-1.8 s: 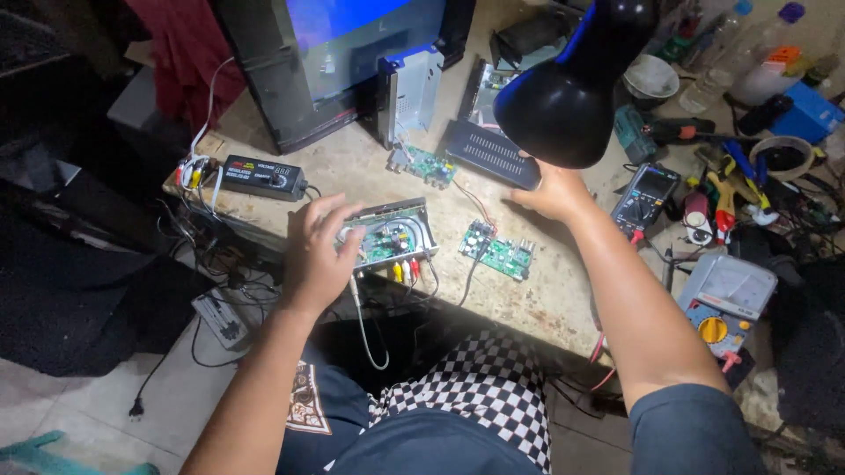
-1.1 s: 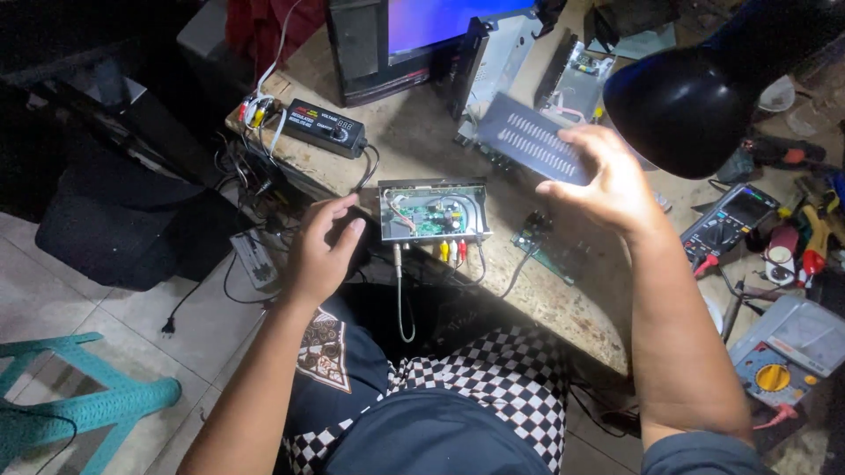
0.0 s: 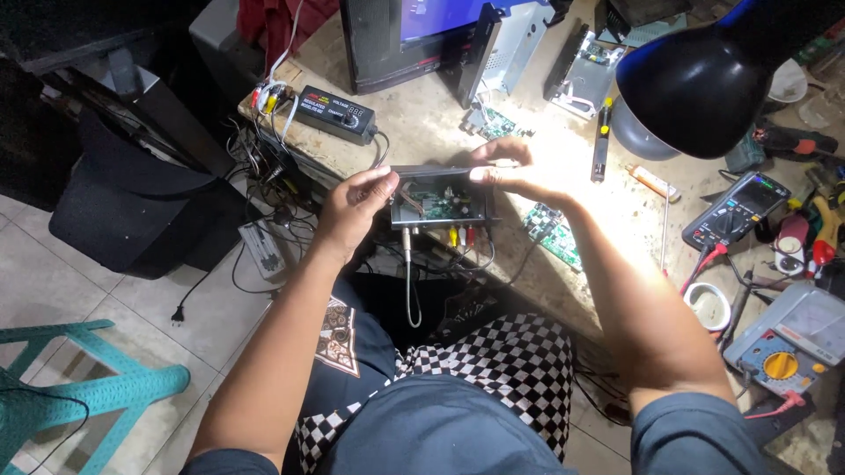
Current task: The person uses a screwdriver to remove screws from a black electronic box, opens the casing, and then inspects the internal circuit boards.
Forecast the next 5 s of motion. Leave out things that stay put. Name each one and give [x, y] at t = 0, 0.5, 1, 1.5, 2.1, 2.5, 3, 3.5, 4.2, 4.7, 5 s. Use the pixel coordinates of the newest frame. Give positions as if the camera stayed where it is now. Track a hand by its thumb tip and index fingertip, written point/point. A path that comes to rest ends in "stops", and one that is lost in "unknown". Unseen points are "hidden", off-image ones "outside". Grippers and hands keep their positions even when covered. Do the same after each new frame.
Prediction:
black vented metal cover: [436, 172] [445, 171] [449, 182] [453, 182] [454, 176] [455, 172] [453, 174] [461, 165] [457, 169] [448, 186] [450, 190]
left hand: [395, 177]/[384, 168] [400, 182]/[390, 173] [405, 208]/[389, 175] [418, 210]/[386, 170] [416, 205]/[389, 164] [413, 198]/[388, 157] [411, 197]/[388, 152] [406, 178]/[391, 136] [407, 174]/[391, 140] [414, 218]/[382, 184] [420, 229]/[382, 188]
right hand: [465, 173]/[467, 154] [497, 195]/[510, 172] [491, 210]/[503, 201] [495, 211]/[513, 196] [504, 213]/[522, 181] [507, 211]/[520, 179] [499, 206]/[511, 172] [501, 203]/[516, 175] [497, 207]/[509, 176] [490, 216]/[510, 175] [494, 229]/[505, 215]

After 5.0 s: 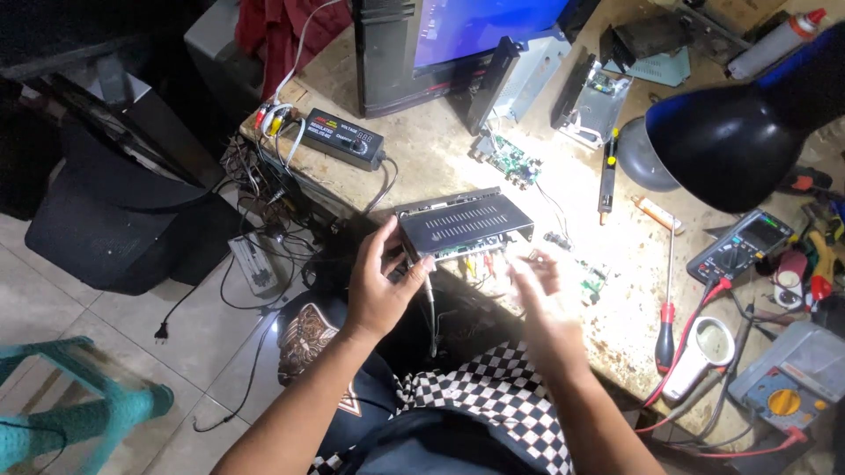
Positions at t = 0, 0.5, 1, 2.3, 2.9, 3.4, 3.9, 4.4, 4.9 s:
black vented metal cover: [465, 223] [465, 223] [460, 234] [460, 217] [458, 220] [465, 227] [470, 253] [471, 288] [480, 286]
electronic box chassis with circuit board: [462, 240] [461, 239] [456, 249] [443, 244] [440, 243] [448, 243] [450, 257] [446, 287] [437, 286]
left hand: [434, 263]/[394, 218] [411, 199]/[397, 221] [412, 226]/[414, 222] [402, 223]/[400, 221] [403, 227]/[404, 219] [403, 221]/[402, 220] [429, 263]/[426, 253] [427, 317]/[427, 282] [436, 315]/[422, 283]
right hand: [513, 268]/[521, 251] [487, 242]/[485, 241] [492, 244]/[486, 243] [456, 215]/[451, 237] [459, 213]/[442, 241] [471, 230]/[452, 257] [450, 287]/[463, 257] [447, 328]/[474, 281] [482, 319]/[497, 265]

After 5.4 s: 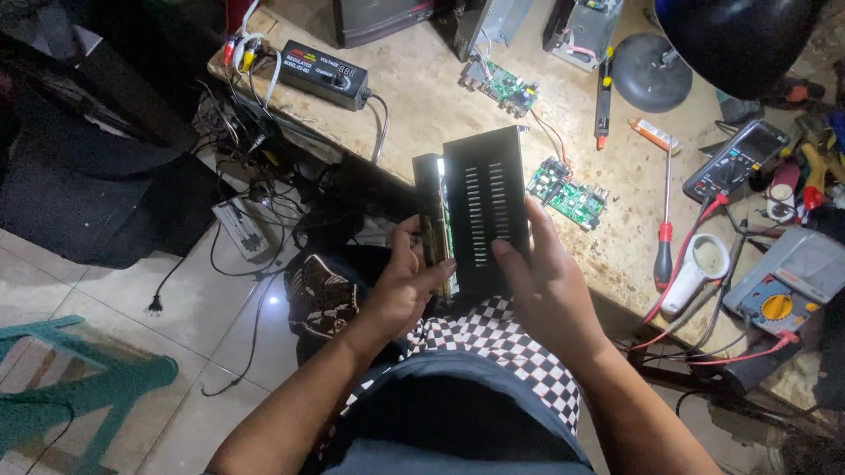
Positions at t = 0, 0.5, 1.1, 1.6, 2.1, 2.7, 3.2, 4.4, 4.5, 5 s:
black vented metal cover: [486, 211] [472, 216] [477, 218] [484, 223] [477, 248] [481, 250] [486, 208] [464, 159] [461, 158] [593, 190]
electronic box chassis with circuit board: [445, 218] [441, 222] [442, 225] [449, 229] [452, 215] [455, 213] [453, 212] [439, 168] stops
left hand: [452, 262]/[427, 219] [450, 258]/[429, 216] [451, 264]/[430, 220] [456, 268]/[435, 222] [453, 274]/[433, 208] [451, 259]/[417, 184] [455, 196]/[421, 147] [461, 177]/[406, 119] [448, 179]/[403, 115] [411, 142]/[396, 106]
right hand: [485, 241]/[507, 182] [479, 251]/[502, 198] [480, 254]/[500, 196] [500, 256]/[512, 200] [492, 291]/[499, 243] [495, 295]/[509, 246] [489, 242]/[509, 182] [466, 196]/[476, 137] [456, 191]/[469, 135] [600, 220]/[601, 188]

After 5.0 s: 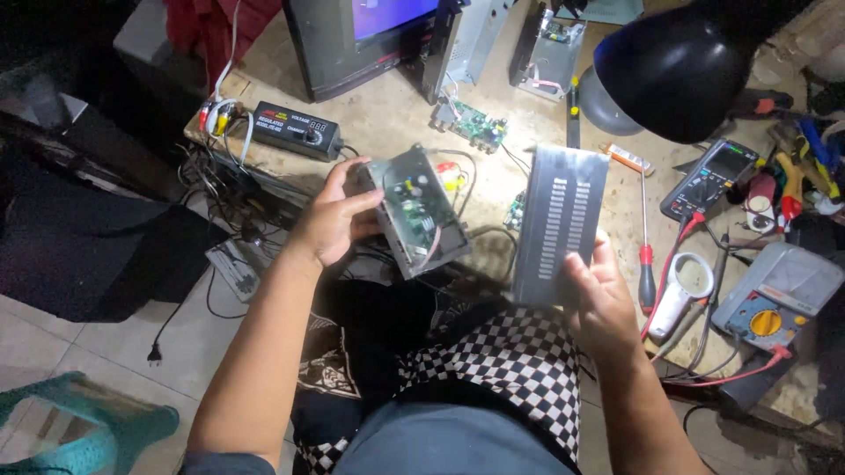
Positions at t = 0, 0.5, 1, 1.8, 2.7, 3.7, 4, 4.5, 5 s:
black vented metal cover: [560, 227] [547, 231] [440, 214] [438, 197] [435, 201] [437, 205] [438, 214] [427, 220] [458, 233]
electronic box chassis with circuit board: [413, 211] [436, 210] [428, 231] [428, 231] [428, 231] [431, 232] [431, 238] [416, 237] [432, 228]
left hand: [382, 190]/[365, 156] [421, 229]/[368, 224] [391, 202]/[393, 167] [388, 179]/[388, 173] [379, 180]/[383, 163] [398, 243]/[389, 157] [400, 243]/[394, 153] [410, 236]/[388, 237] [447, 273]/[377, 217]
right hand: [569, 256]/[568, 223] [539, 275]/[558, 230] [470, 224]/[458, 201] [491, 224]/[502, 203] [482, 217]/[492, 188] [479, 231]/[490, 190] [475, 250]/[491, 209] [475, 258]/[475, 214] [448, 240]/[481, 196]

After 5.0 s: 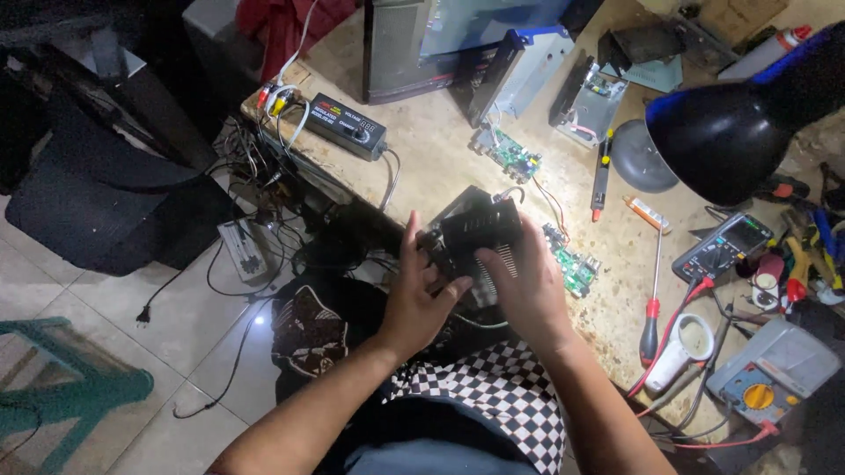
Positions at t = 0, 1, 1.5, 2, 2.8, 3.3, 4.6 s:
black vented metal cover: [483, 247] [480, 240] [462, 246] [472, 259] [466, 224] [432, 200] [489, 203]
electronic box chassis with circuit board: [459, 237] [471, 249] [448, 249] [469, 262] [468, 239] [437, 214] [489, 218]
red and black screwdriver: [654, 302] [654, 302] [654, 302] [654, 302] [654, 302] [654, 302] [652, 383]
left hand: [466, 282]/[409, 217] [472, 281]/[437, 206] [440, 208]/[416, 177] [486, 219]/[452, 184] [439, 228]/[416, 196] [413, 214]/[364, 194] [512, 236]/[507, 185]
right hand: [473, 251]/[510, 217] [482, 245]/[520, 194] [493, 287]/[512, 210] [512, 265]/[517, 225] [502, 238]/[497, 243] [636, 308]/[655, 295] [658, 411]/[665, 397]

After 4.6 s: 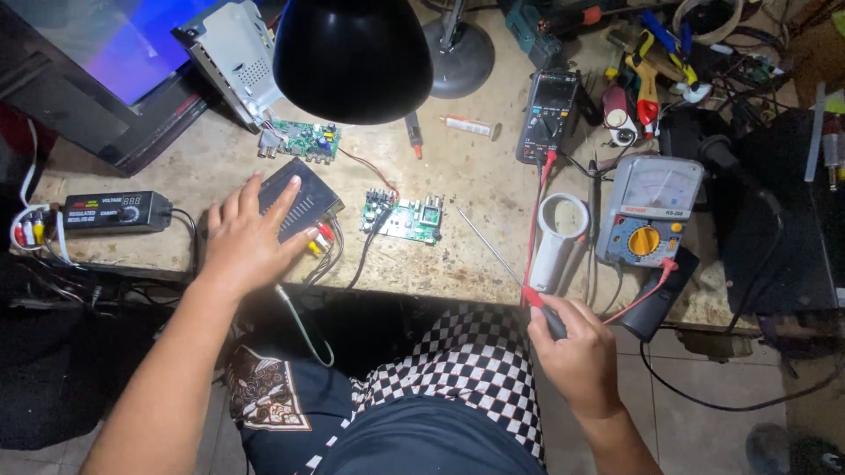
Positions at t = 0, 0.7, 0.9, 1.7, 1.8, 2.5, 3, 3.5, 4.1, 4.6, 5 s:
black vented metal cover: [293, 205] [273, 217] [273, 217] [273, 217] [273, 217] [275, 220] [250, 229] [258, 223] stops
electronic box chassis with circuit board: [293, 222] [280, 232] [280, 232] [280, 232] [280, 232] [280, 235] [257, 242] [264, 236] stops
red and black screwdriver: [526, 289] [538, 294] [533, 299] [441, 331] [430, 338] [429, 301] [399, 306] [389, 299] stops
small metal screw: hidden [453, 202] [448, 199] [343, 268] [337, 275] [361, 232] [319, 234] [309, 228] [310, 228] hidden hidden
left hand: [317, 228]/[296, 178] [451, 204]/[454, 202] [448, 200]/[456, 201] [340, 267]/[347, 252] [332, 270]/[340, 254] [326, 205]/[327, 170] [311, 222]/[304, 200] [307, 217]/[283, 170] stops
right hand: [539, 313]/[541, 297] [552, 321]/[553, 305] [549, 325]/[548, 309] [460, 352]/[458, 332] [446, 362]/[445, 342] [440, 324]/[439, 304] [411, 329]/[411, 310] [402, 322]/[401, 302] stops

